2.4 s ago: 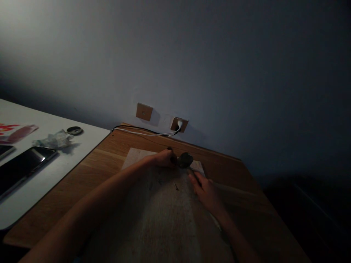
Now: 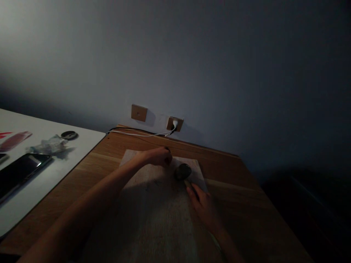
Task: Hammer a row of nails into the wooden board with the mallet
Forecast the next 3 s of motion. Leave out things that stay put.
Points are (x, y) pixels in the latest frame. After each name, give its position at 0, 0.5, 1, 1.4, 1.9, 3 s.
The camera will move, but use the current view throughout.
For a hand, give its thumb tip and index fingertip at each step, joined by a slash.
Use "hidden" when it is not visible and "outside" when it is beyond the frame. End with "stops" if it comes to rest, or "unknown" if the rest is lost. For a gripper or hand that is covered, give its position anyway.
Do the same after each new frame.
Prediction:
mallet with black head and pale handle: (189, 185) (189, 184) (189, 186) (189, 185) (185, 174) (181, 172)
right hand: (188, 187)/(184, 185) (188, 187)/(185, 186) (188, 187)/(185, 185) (188, 187)/(185, 185) (183, 175)/(180, 178) (178, 174)/(177, 178)

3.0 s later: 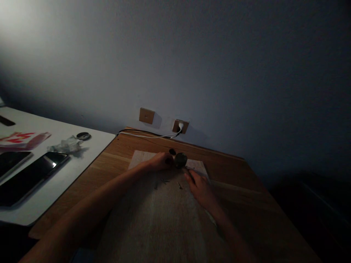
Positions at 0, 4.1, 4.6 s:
mallet with black head and pale handle: (188, 172) (195, 184) (183, 172)
small metal nail: (180, 186) (167, 161) (166, 162)
right hand: (186, 174)/(184, 178) (193, 185)/(189, 185) (182, 174)/(179, 181)

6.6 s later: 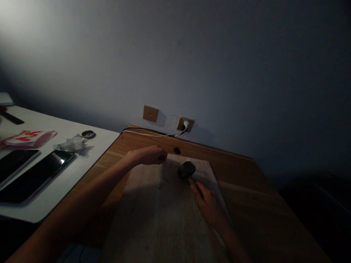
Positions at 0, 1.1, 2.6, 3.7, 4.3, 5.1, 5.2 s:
mallet with black head and pale handle: (193, 183) (193, 183) (194, 183) (178, 169) (191, 184) (215, 194) (215, 194)
left hand: (159, 161)/(163, 164) (159, 162)/(162, 166) (163, 164)/(168, 163) (162, 165)/(169, 154) (163, 173)/(164, 159) (196, 196)/(196, 195) (195, 194)/(197, 194)
right hand: (191, 185)/(188, 185) (191, 185)/(188, 185) (192, 185)/(188, 186) (176, 172)/(177, 179) (189, 186)/(187, 184) (216, 199)/(210, 194) (216, 199)/(210, 194)

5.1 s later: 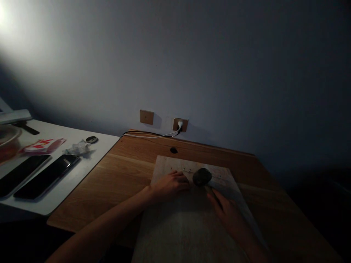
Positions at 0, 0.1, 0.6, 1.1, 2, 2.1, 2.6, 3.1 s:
mallet with black head and pale handle: (209, 191) (209, 191) (209, 192) (209, 191) (209, 190) (209, 191) (210, 191) (201, 181)
small metal nail: hidden hidden hidden (181, 178) (180, 166) stops
left hand: (189, 192)/(189, 192) (187, 190)/(191, 190) (185, 187)/(188, 188) (182, 183)/(185, 184) (175, 168)/(181, 168) (176, 169)/(181, 169) (174, 169)/(180, 164) (174, 170)/(181, 162)
right hand: (209, 195)/(206, 191) (209, 195)/(206, 192) (209, 195)/(205, 191) (209, 194)/(205, 192) (209, 195)/(205, 192) (209, 195)/(205, 192) (209, 195)/(205, 193) (199, 185)/(195, 190)

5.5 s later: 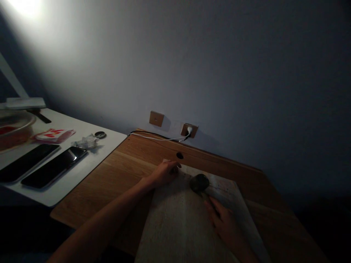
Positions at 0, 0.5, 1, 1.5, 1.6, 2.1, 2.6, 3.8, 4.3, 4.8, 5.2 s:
mallet with black head and pale handle: (207, 197) (191, 179) (211, 204) (234, 222) (237, 223) (211, 218) (277, 228) stops
pale wooden board: (199, 214) (199, 214) (199, 214) (199, 214) (199, 214) (199, 214) (198, 217) (258, 229) stops
left hand: (174, 174)/(180, 168) (174, 174)/(179, 168) (175, 175)/(180, 167) (177, 178)/(185, 173) (177, 177)/(184, 174) (171, 176)/(178, 168) (149, 226)/(158, 212) (205, 227)/(209, 222) (202, 214)/(205, 217) (204, 217)/(207, 221) (203, 215)/(207, 220)
right hand: (205, 200)/(201, 201) (189, 182)/(188, 189) (208, 208)/(208, 203) (238, 224)/(239, 216) (240, 223)/(242, 214) (208, 225)/(206, 209) (244, 251)/(237, 234) (301, 259)/(291, 239) (307, 257)/(294, 252) (302, 255)/(295, 249) (302, 256)/(291, 249)

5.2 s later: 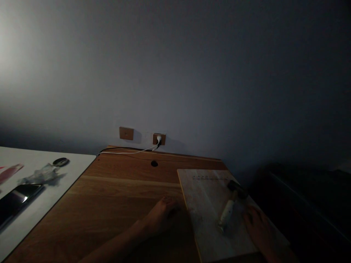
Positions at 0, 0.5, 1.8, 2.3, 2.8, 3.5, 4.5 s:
pale wooden board: (221, 211) (221, 211) (221, 211) (221, 211) (220, 211) (164, 204) (159, 206)
left hand: (175, 213)/(179, 216) (175, 216)/(179, 216) (175, 214)/(179, 213) (174, 214)/(179, 212) (176, 208)/(178, 212) (151, 175)/(154, 169) (138, 171)/(142, 168)
right hand: (247, 218)/(242, 215) (249, 217)/(242, 215) (245, 216)/(240, 209) (250, 210)/(246, 208) (252, 216)/(242, 209) (199, 221)/(196, 209) (182, 166)/(182, 167)

